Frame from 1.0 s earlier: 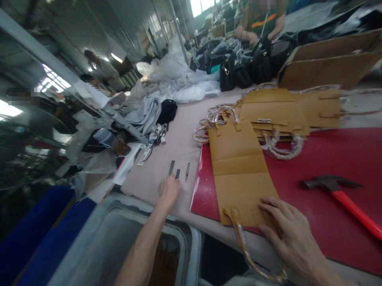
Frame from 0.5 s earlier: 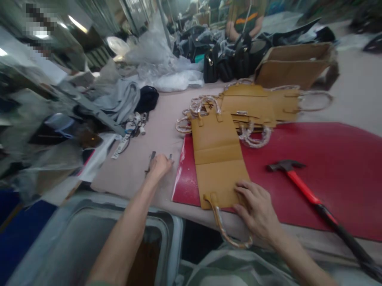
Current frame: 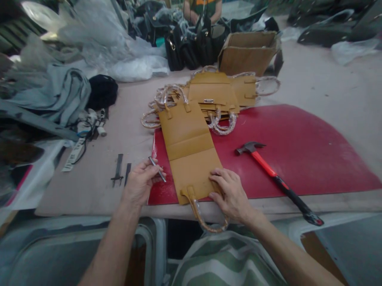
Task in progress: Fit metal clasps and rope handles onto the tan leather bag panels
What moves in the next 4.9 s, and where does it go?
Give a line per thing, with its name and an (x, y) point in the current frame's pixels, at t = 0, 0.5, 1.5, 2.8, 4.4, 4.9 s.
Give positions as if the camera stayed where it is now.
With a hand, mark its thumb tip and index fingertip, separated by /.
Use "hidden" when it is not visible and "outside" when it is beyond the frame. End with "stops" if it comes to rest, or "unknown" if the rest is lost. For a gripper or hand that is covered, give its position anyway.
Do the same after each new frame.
red and black claw hammer: (273, 176) (273, 176) (273, 176) (280, 198) hidden (274, 174)
slim round metal punch: (157, 169) (194, 178) (198, 187) (201, 182) hidden (139, 163)
left hand: (160, 167)/(156, 163) (195, 177)/(194, 178) (200, 186)/(204, 184) (203, 184)/(206, 185) unknown
right hand: (212, 192)/(210, 179) (211, 193)/(210, 180) (212, 193)/(211, 181) (258, 190)/(263, 199) unknown

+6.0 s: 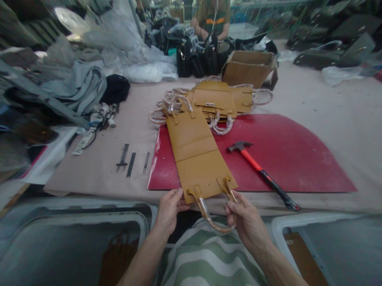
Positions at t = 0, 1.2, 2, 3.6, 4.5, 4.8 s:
tan leather bag panel with handles: (196, 154) (179, 165) hidden hidden hidden hidden
tan leather bag panel with handles: (212, 95) (212, 95) (212, 95) (213, 90) (198, 143) (198, 143)
left hand: (184, 188)/(185, 192) (182, 168)/(188, 174) unknown

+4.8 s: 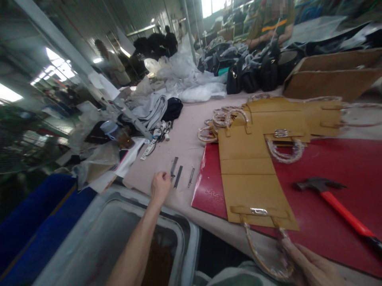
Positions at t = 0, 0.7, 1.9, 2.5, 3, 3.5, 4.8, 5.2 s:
two-pronged metal punch: (173, 167) hidden (251, 195) (254, 198) (256, 201) (261, 201) hidden (273, 206)
right hand: (281, 236)/(283, 261) (295, 241)/(284, 252) (289, 233)/(273, 225) (288, 232)/(272, 227) (288, 233)/(272, 229) (291, 240)/(276, 240) unknown

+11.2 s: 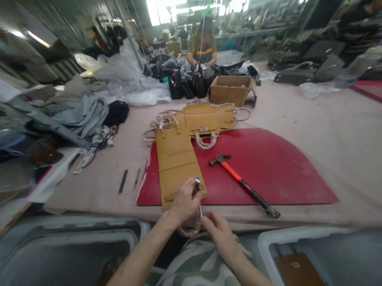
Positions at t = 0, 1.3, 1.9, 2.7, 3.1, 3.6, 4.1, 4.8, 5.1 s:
red and black claw hammer: (241, 180) (241, 180) (241, 180) (241, 180) (241, 180) (241, 180) (241, 180) (239, 182) (231, 188)
two-pronged metal punch: (198, 184) (155, 182) (147, 184) (151, 186) (150, 184) (152, 181) (163, 180) (167, 186) (166, 185)
left hand: (202, 191)/(201, 187) (163, 184)/(164, 183) (155, 187)/(157, 185) (161, 191)/(162, 189) (160, 189)/(161, 186) (163, 187)/(163, 184) (169, 185)/(171, 183) (173, 189)/(175, 185) (172, 189)/(175, 187)
right hand: (200, 216)/(199, 221) (177, 200)/(177, 211) (173, 206)/(172, 202) (170, 203)/(169, 209) (172, 202)/(171, 210) (170, 196)/(170, 204) (176, 197)/(172, 202) (236, 182)/(239, 183) (221, 175)/(228, 184)

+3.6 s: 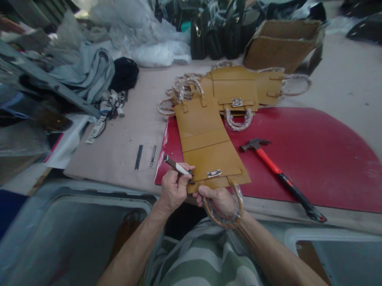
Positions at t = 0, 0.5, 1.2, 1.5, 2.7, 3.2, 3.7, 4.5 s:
red and black claw hammer: (280, 172) (280, 172) (278, 177) (280, 187) (285, 178) (282, 179) stops
two-pronged metal punch: (179, 168) (191, 168) (196, 177) (195, 177) (194, 175) (204, 182) (136, 146) (132, 154)
left hand: (189, 174)/(189, 171) (194, 171)/(196, 168) (198, 175)/(201, 172) (197, 175)/(200, 174) (198, 176)/(199, 173) (198, 179)/(202, 175) (143, 149)/(146, 154) (199, 172)/(203, 168)
right hand: (200, 187)/(196, 193) (205, 188)/(197, 191) (276, 176)/(280, 178) (269, 171)/(277, 182) (276, 171)/(278, 180) (223, 190)/(225, 180) (234, 186)/(238, 179) (243, 190)/(226, 192)

